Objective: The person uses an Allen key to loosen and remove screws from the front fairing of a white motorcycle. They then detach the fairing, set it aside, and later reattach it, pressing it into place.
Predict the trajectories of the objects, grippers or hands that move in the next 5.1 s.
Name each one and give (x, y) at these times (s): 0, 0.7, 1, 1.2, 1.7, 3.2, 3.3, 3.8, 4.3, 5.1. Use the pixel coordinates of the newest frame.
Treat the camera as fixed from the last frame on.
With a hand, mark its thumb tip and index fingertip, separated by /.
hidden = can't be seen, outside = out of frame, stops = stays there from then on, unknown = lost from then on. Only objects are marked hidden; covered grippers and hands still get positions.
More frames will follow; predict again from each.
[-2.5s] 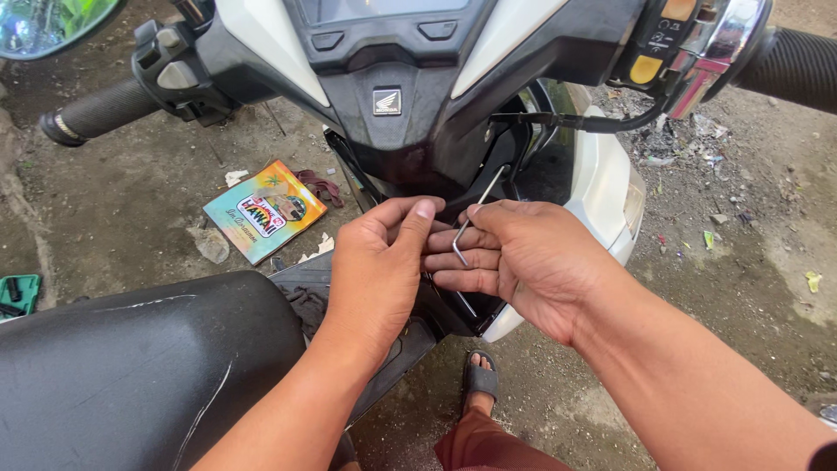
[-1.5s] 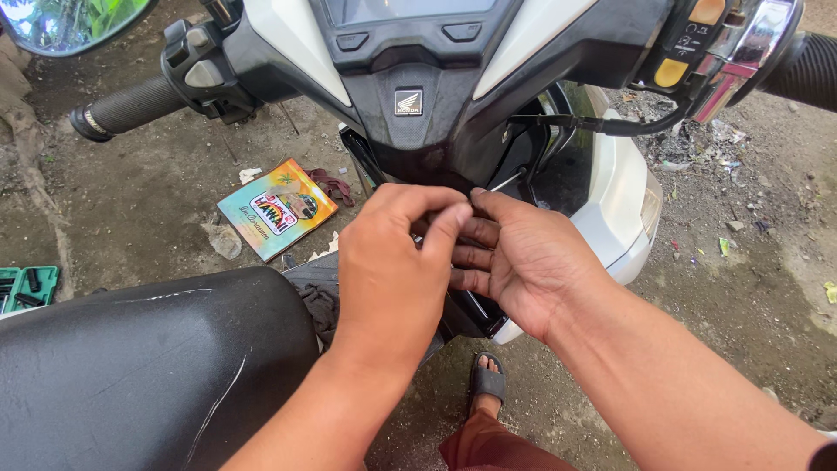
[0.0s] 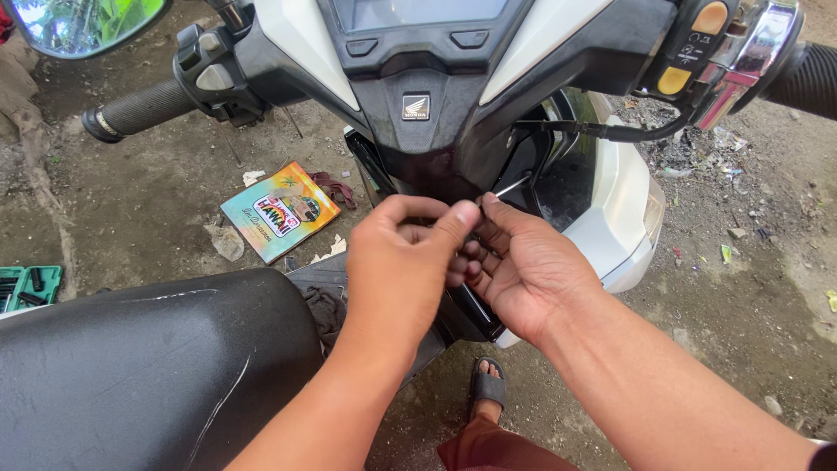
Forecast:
silver L-shaped Allen key: (500, 192) (514, 232) (563, 204) (582, 170) (564, 173) (559, 170) (567, 164) (551, 177) (554, 183) (571, 190)
left hand: (468, 209)/(455, 216) (438, 231)/(450, 259) (508, 210)/(510, 210) (506, 203)/(511, 202) (517, 199)/(525, 191) (544, 221)/(523, 173) (543, 223)/(520, 170) (543, 214)/(541, 180) (539, 212)/(543, 190) (517, 228)/(503, 190)
right hand: (491, 195)/(480, 210) (554, 219)/(533, 227) (595, 223)/(592, 211) (591, 182)/(588, 165) (572, 184)/(563, 171) (577, 172)/(566, 171) (586, 167)/(580, 161) (563, 181)/(550, 176) (571, 183)/(561, 176) (585, 195)/(566, 187)

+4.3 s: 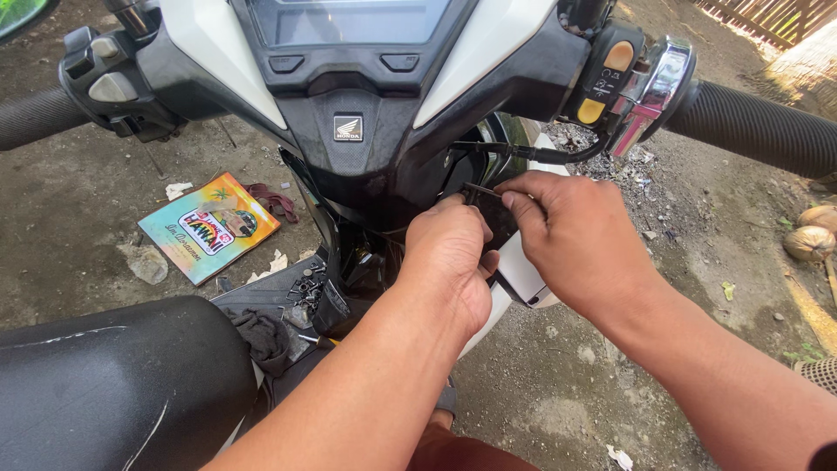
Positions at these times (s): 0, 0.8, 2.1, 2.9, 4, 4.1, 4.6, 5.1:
silver L-shaped Allen key: (497, 195) (513, 201) (425, 223) (432, 226) (430, 214) (436, 211) (425, 209) (424, 213)
left hand: (484, 223)/(487, 201) (463, 238)/(451, 200) (406, 246)/(401, 247) (414, 247)/(401, 224) (378, 221)/(385, 226) (398, 225)/(392, 233) (387, 211)/(383, 216) (394, 216)/(405, 237)
right hand: (512, 195)/(503, 188) (525, 206)/(509, 199) (436, 213)/(418, 225) (447, 205)/(433, 217) (441, 198)/(436, 210) (442, 193)/(436, 208) (437, 197)/(425, 206) (451, 192)/(435, 206)

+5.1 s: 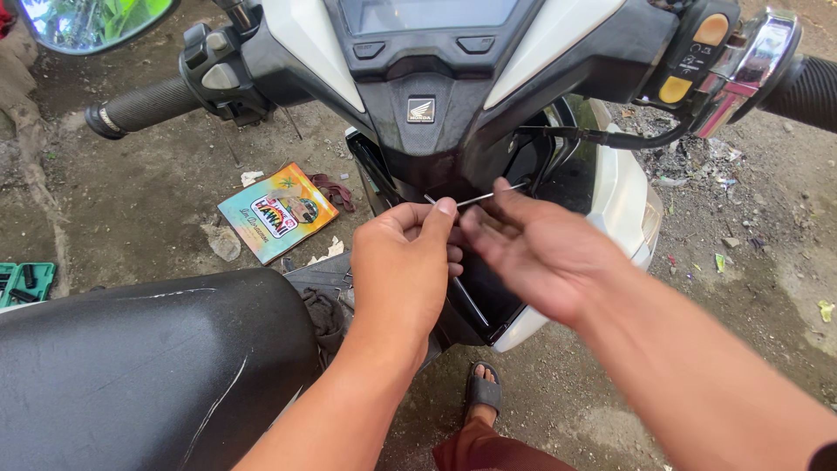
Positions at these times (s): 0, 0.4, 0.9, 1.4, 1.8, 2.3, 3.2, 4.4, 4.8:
silver L-shaped Allen key: (479, 199) (472, 205) (494, 228) (535, 192) (571, 321) outside hidden hidden hidden
scooter handlebar with instrument panel: (422, 58) (422, 58) (422, 58) (422, 58) (422, 58) (513, 100) (347, 107) stops
left hand: (450, 202)/(458, 224) (432, 213)/(440, 229) (417, 194)/(434, 208) (460, 180)/(471, 187) (499, 239)/(474, 241) (632, 329)/(596, 294) (782, 158)/(773, 85) (579, 54)/(566, 49) (562, 72)/(539, 57)
right hand: (504, 180)/(488, 195) (553, 165)/(598, 117) (557, 116)/(580, 127) (605, 119)/(594, 123) (811, 56)/(724, 101) outside outside/(775, 129) (651, 77)/(606, 17) (650, 74)/(606, 19)

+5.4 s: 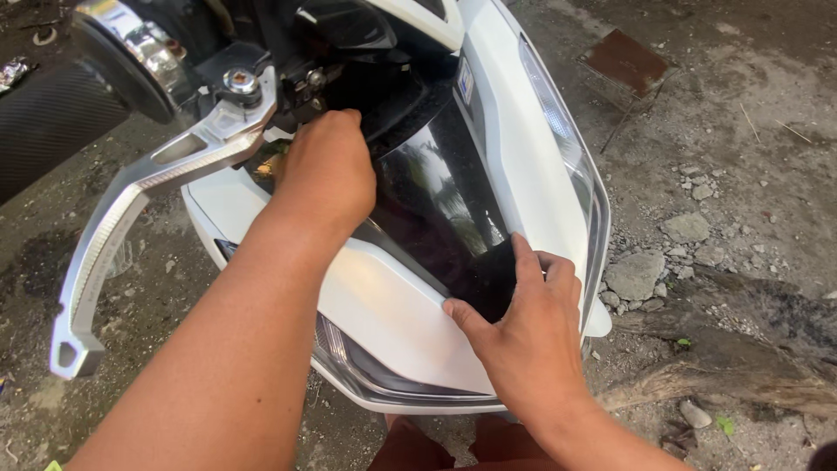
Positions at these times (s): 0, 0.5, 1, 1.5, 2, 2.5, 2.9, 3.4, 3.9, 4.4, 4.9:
silver L-shaped Allen key: hidden hidden hidden (250, 228) hidden hidden hidden hidden hidden (112, 338) outside
scooter handlebar with instrument panel: (307, 13) (307, 13) (307, 13) (307, 13) (307, 13) (307, 13) (307, 13) (307, 13) (307, 13) (234, 65) (275, 67)
left hand: (340, 161)/(358, 130) (344, 152)/(362, 118) (271, 164)/(290, 117) (255, 154)/(269, 130) (267, 172)/(284, 157) (247, 152)/(255, 143) (257, 153)/(262, 137) (255, 150)/(258, 131) (238, 127)/(241, 108) outside outside
right hand: (451, 306)/(523, 230) (455, 301)/(515, 230) (579, 345)/(562, 335) (576, 340)/(562, 336) (582, 352)/(572, 351) (572, 333)/(563, 335) (558, 315)/(554, 326) (375, 217)/(359, 107) (389, 183)/(389, 116) (405, 18)/(403, 22) (413, 62)/(397, 58)

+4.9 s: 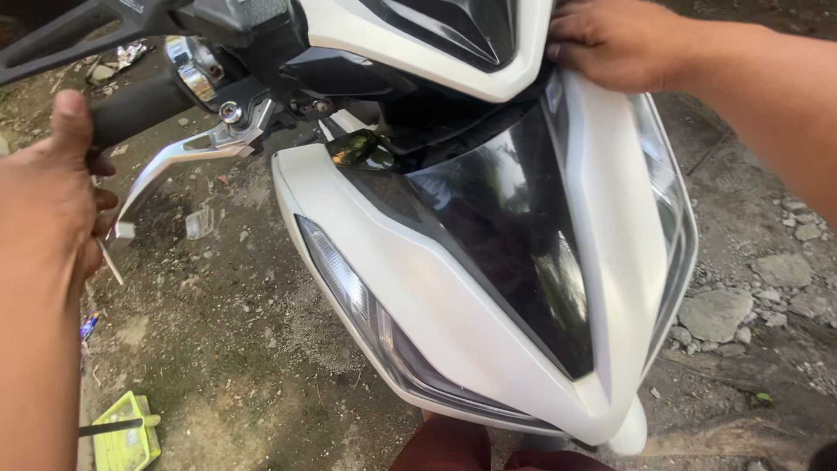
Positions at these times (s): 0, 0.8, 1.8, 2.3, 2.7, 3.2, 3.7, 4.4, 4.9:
scooter handlebar with instrument panel: (432, 26) (472, 36) outside stops
left hand: (66, 105)/(100, 176) (124, 28)/(112, 50) (375, 95)/(370, 88) (371, 99)/(353, 98) (372, 100)/(363, 94) (426, 178)/(406, 84) (306, 100)/(337, 68) (370, 77)/(340, 70) (367, 68)/(310, 64)
right hand: (553, 52)/(535, 45) (587, 92)/(584, 80) (557, 60)/(566, 57) (571, 45)/(569, 54) (546, 63)/(553, 65) (475, 214)/(505, 74) (530, 67)/(608, 49) (516, 123)/(546, 74) (541, 121)/(552, 86)

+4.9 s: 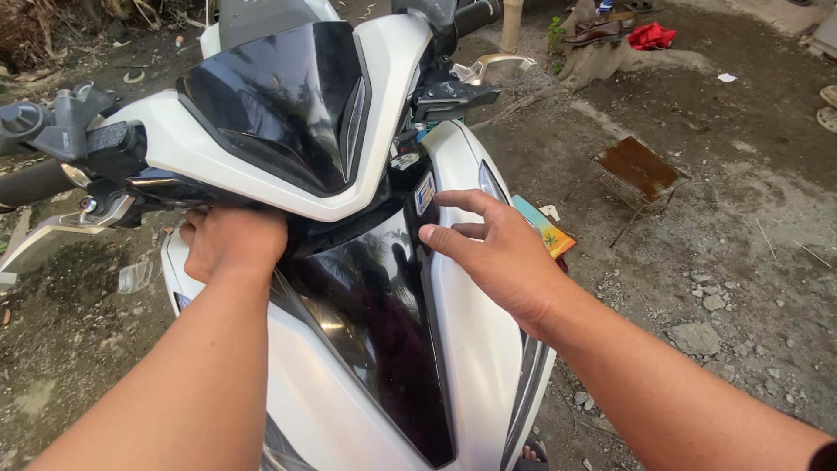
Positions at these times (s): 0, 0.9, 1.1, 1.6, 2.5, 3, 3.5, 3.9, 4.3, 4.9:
silver L-shaped Allen key: hidden (178, 263) (165, 246) (75, 184) (69, 112) (222, 197) (322, 287) (341, 277) stops
small dark screw: hidden (166, 225) (126, 211) (58, 188) hidden hidden hidden hidden hidden hidden
left hand: (274, 197)/(217, 199) (156, 221)/(175, 217) (98, 215)/(133, 202) (45, 194)/(58, 179) (72, 112)/(95, 92) (201, 152)/(215, 157) (290, 227)/(297, 233) (306, 240)/(313, 247) (288, 222)/(295, 231) (174, 211)/(172, 222)
right hand: (424, 235)/(430, 202) (211, 280)/(220, 269) (194, 265)/(194, 265) (89, 193)/(89, 198) (79, 109)/(88, 117) (237, 204)/(237, 205) (331, 293)/(331, 291) (353, 310)/(361, 316) (308, 271)/(320, 276) (136, 202)/(159, 205)

